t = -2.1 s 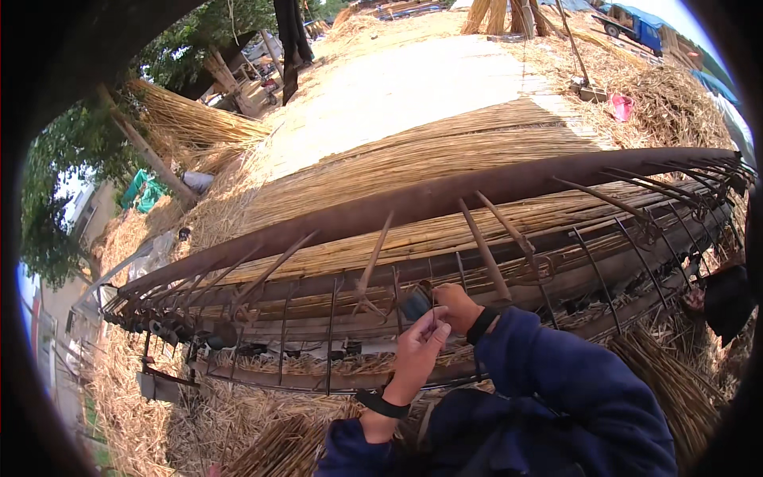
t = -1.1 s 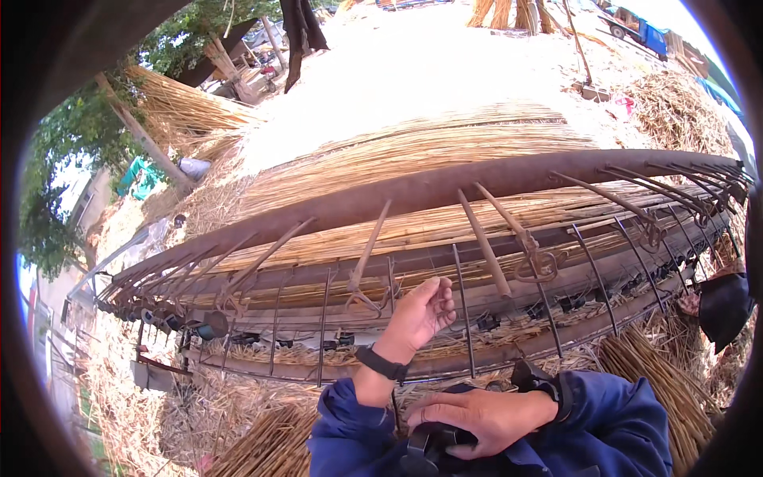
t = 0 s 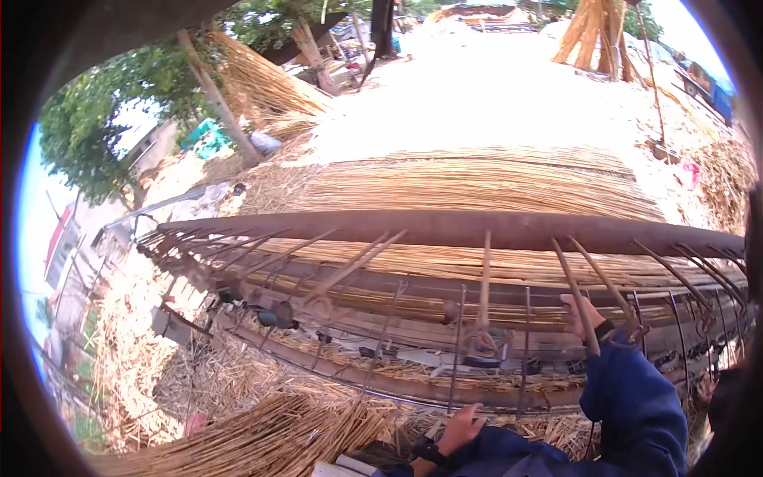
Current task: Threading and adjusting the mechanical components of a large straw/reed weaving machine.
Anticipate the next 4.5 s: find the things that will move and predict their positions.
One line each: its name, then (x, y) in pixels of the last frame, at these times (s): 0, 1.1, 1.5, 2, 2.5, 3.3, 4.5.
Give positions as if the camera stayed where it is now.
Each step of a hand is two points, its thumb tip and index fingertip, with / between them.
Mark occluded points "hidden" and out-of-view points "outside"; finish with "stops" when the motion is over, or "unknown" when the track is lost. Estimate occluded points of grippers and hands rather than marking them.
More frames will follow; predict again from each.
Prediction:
dark metal twin-spool twine holder: hidden (582, 396) (586, 386) (575, 412) (605, 438) hidden (621, 417)
left hand: (491, 419)/(487, 403) (548, 416)/(549, 397) (576, 412)/(566, 374) (579, 429)/(576, 408) (611, 404)/(600, 400) (612, 349)/(611, 312) (551, 272)/(550, 277)
right hand: (578, 303)/(574, 301) (617, 353)/(602, 354) (607, 353)/(590, 351) (597, 411)/(574, 391) (601, 431)/(576, 431) (566, 353)/(558, 344) (643, 399)/(625, 392)

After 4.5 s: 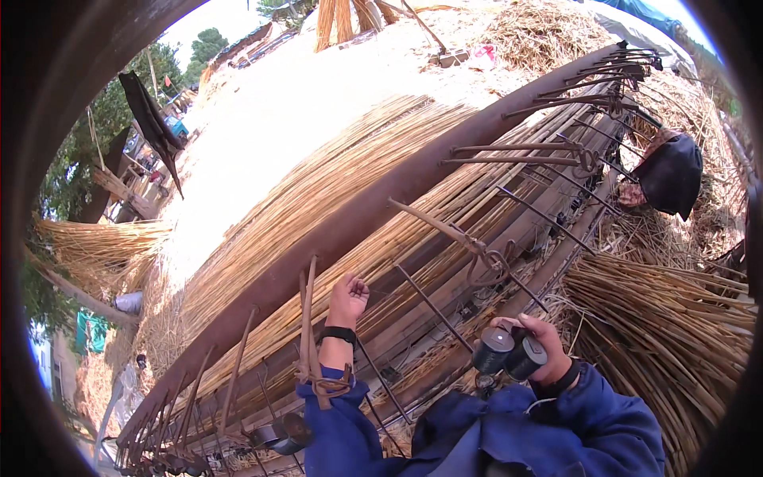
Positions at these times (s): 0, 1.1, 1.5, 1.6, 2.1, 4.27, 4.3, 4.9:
dark metal twin-spool twine holder: (509, 353) (478, 433) (376, 338) (362, 323) (424, 380) hidden hidden hidden
left hand: (351, 275)/(355, 278) (409, 437)/(427, 405) (354, 347)/(366, 317) (372, 348)/(372, 328) (367, 343)/(375, 348) (455, 369)/(441, 358) (456, 369)/(442, 358) (449, 369)/(435, 359)
right hand: (521, 319)/(492, 330) (476, 419)/(456, 417) (372, 318)/(363, 324) (372, 306)/(358, 313) (421, 340)/(406, 352) outside outside outside

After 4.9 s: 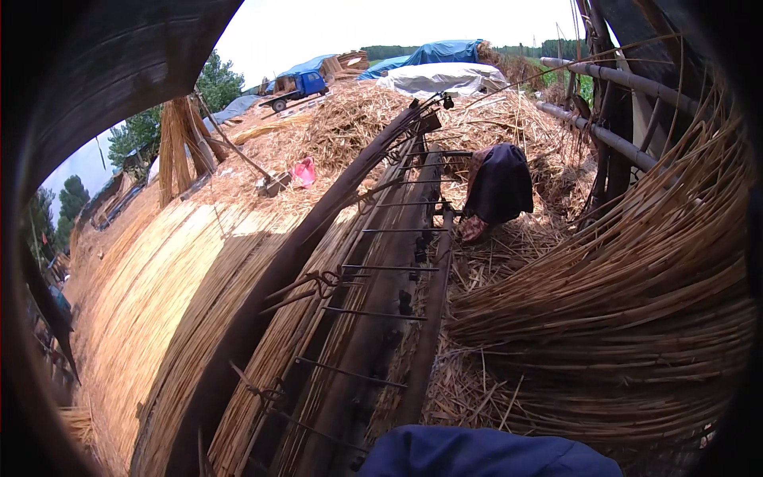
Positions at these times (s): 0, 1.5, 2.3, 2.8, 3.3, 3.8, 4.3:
dark metal twin-spool twine holder: hidden hidden hidden hidden hidden (504, 450) (467, 392)
left hand: (361, 467)/(347, 466) (360, 475)/(348, 474) outside (358, 470)/(353, 473) (359, 476)/(351, 476) outside (415, 426)/(403, 420)

